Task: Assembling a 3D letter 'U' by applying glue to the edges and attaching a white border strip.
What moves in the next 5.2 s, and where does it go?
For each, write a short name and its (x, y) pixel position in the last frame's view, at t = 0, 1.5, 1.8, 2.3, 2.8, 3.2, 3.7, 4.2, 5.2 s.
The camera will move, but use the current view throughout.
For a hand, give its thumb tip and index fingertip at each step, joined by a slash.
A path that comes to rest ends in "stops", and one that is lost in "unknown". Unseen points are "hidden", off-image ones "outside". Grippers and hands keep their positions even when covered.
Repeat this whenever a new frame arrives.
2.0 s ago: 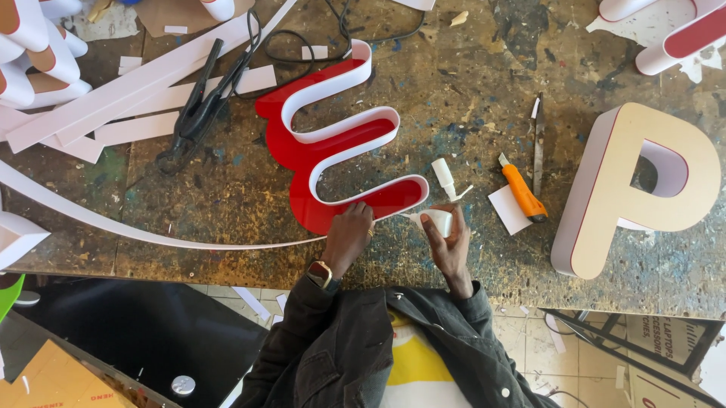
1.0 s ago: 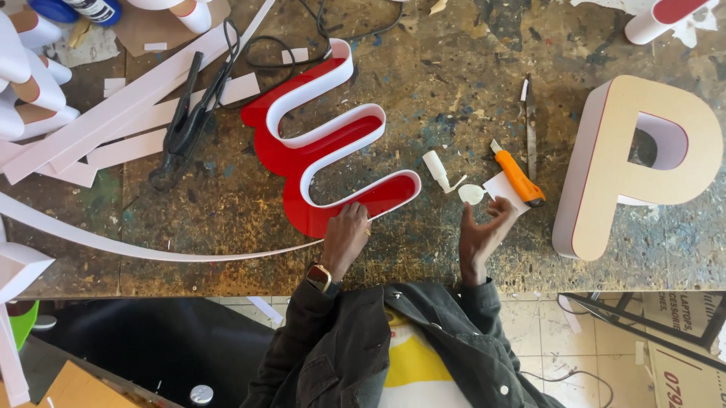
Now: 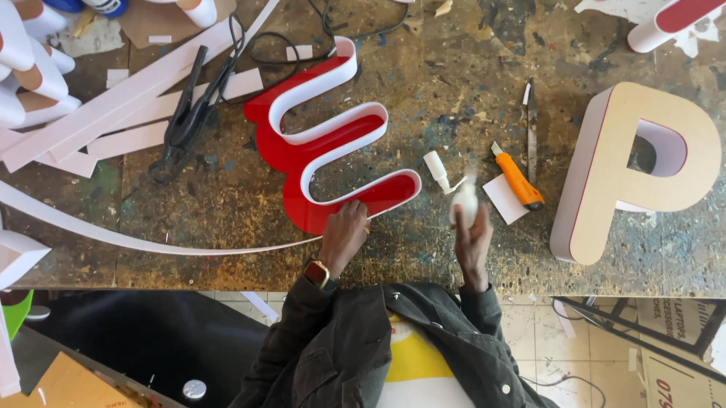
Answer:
translucent glue squeeze bottle: (464, 203) (424, 233) (426, 233) (427, 230) (479, 192) stops
right hand: (457, 207)/(463, 202) (410, 234)/(421, 227) (410, 233)/(422, 226) (416, 230)/(427, 222) (474, 195)/(503, 187) (449, 206)/(455, 207) (403, 203)/(403, 199) stops

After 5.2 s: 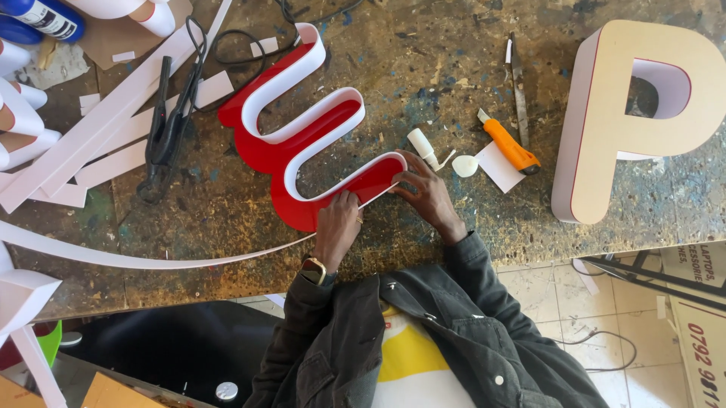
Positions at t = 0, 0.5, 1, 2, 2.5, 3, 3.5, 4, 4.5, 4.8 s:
long white border strip: (145, 263) (148, 262) (149, 262) (151, 260) (153, 253) (169, 249) stops
translucent glue squeeze bottle: (465, 165) (465, 165) (465, 165) (465, 165) (468, 158) (407, 168) (382, 174) (378, 178) (369, 186) (365, 186)
right hand: (387, 189)/(391, 183) (386, 188)/(390, 182) (385, 188)/(389, 181) (472, 161)/(503, 155) (453, 160)/(461, 161) (388, 171)/(398, 165) (366, 177)/(372, 167) (364, 180)/(368, 171) (355, 187)/(357, 178) (351, 187)/(354, 178)

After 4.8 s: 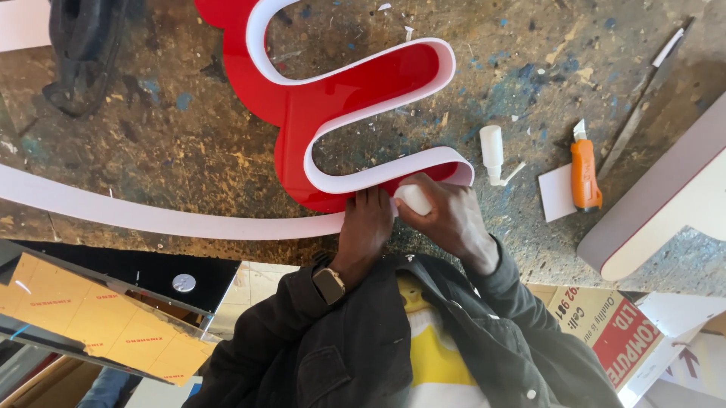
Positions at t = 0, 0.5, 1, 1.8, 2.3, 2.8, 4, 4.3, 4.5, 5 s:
red acrylic letter with white border: (335, 95) (335, 95) (335, 95) (335, 95) (335, 95) (335, 95) (335, 95) (335, 95) (367, 80) (368, 79)
long white border strip: (133, 214) (131, 222) (121, 234) (125, 237) (132, 237) (138, 226) (125, 227) (129, 220) (131, 220) (128, 230)
translucent glue squeeze bottle: (412, 199) (549, 145) (545, 107) stops
small white spray bottle: (492, 151) (492, 151) (497, 142) (479, 191) (466, 205) (445, 192) (530, 158) stops
left hand: (383, 204)/(377, 199) (380, 203)/(373, 202) (386, 205)/(377, 200) (385, 195)/(378, 190) (388, 199)/(381, 190) (385, 194)/(378, 181) (395, 193)/(384, 189) (398, 188)/(391, 182) (402, 188)/(398, 177) (392, 195)/(386, 186)
right hand: (397, 203)/(402, 190) (539, 155)/(561, 135) (483, 147)/(515, 132) (492, 208)/(479, 179) (456, 226)/(466, 199) (420, 197)/(432, 198) (468, 183)/(484, 179) (447, 193)/(459, 210) (434, 196)/(439, 233) (437, 195)/(422, 214)

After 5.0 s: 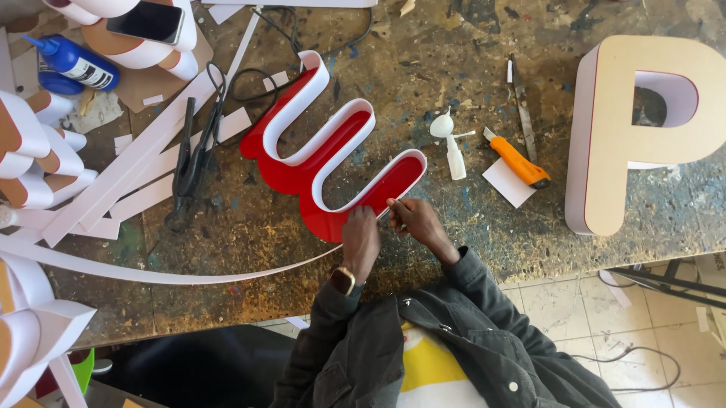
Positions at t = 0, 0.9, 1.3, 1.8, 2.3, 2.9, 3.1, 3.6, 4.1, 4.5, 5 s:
long white border strip: (191, 278) (175, 282) (173, 278) (175, 276) (176, 273) (183, 275) (188, 280) (196, 281) (195, 279) (191, 275) (186, 276)
translucent glue squeeze bottle: (441, 125) (441, 125) (441, 125) (441, 125) (441, 125) (419, 174) (399, 178) (378, 194) (378, 196) (378, 196) (368, 203)
left hand: (376, 228)/(368, 221) (365, 233)/(357, 237) (367, 232)/(361, 234) (369, 227)/(364, 232) (368, 228)/(362, 233) (372, 236)/(363, 235) (373, 241)/(366, 239) (363, 232)/(363, 234) (359, 229)/(360, 232) (358, 229)/(358, 231) (362, 235)/(358, 231)
right hand: (389, 199)/(389, 220) (396, 190)/(394, 208) (394, 190)/(393, 208) (394, 188)/(392, 206) (435, 135)/(453, 124) (403, 179)/(415, 168) (379, 183)/(387, 175) (363, 200)/(366, 189) (364, 200)/(369, 190) (365, 202)/(368, 192) (355, 210)/(357, 201)

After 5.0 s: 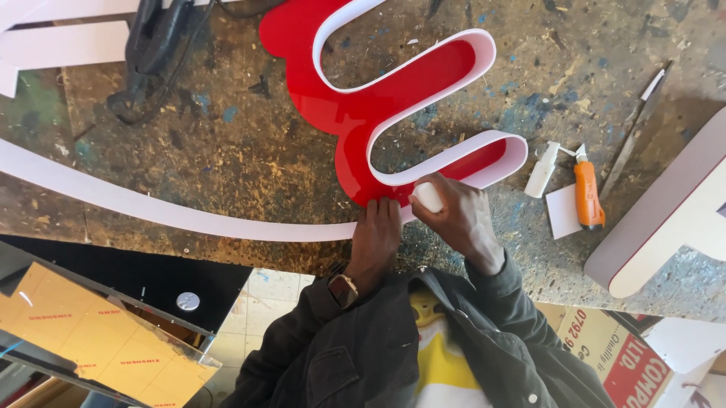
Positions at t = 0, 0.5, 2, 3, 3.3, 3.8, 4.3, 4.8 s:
red acrylic letter with white border: (390, 93) (390, 93) (390, 93) (406, 82) (408, 85) (408, 80) (413, 76) (415, 72)
long white border strip: (153, 210) (158, 217) (161, 233) (155, 244) (155, 240) (153, 233) (160, 217) (178, 218)
translucent glue squeeze bottle: (428, 197) (460, 198) (583, 117) stops
small white spray bottle: (542, 172) (542, 172) (433, 174) (582, 185) stops
left hand: (394, 216)/(391, 210) (391, 215)/(385, 204) (400, 212)/(392, 208) (402, 216)/(395, 215) (400, 213)/(396, 209) (400, 210)/(396, 202) (408, 211)/(406, 206) (436, 206)/(436, 195)
right hand: (410, 200)/(416, 189) (441, 199)/(450, 187) (441, 182)/(451, 206) (458, 192)/(448, 213) (460, 198)/(450, 211) (461, 196)/(449, 207) (476, 193)/(461, 204) (488, 164)/(476, 177)

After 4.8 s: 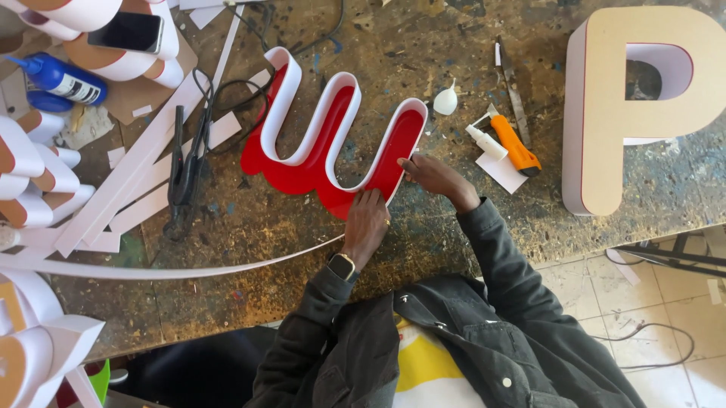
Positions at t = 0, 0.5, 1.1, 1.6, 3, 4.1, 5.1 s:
red acrylic letter with white border: (324, 134) (327, 138) (330, 135) (332, 139) (339, 130) (341, 142) (340, 141)
long white border strip: (191, 272) (196, 278) (202, 279) (180, 294) (201, 295) (210, 303) (205, 299)
left hand: (383, 211)/(380, 204) (391, 205)/(386, 196) (391, 205)/(390, 193) (378, 222)/(368, 210) (395, 207)/(387, 202) (398, 209)/(392, 204) (382, 225)/(385, 212)
right hand: (395, 161)/(406, 178) (400, 153)/(412, 160) (394, 170)/(414, 147) (396, 169)/(416, 145) (411, 151)/(421, 145) (412, 185)/(415, 167) (412, 188)/(411, 172)

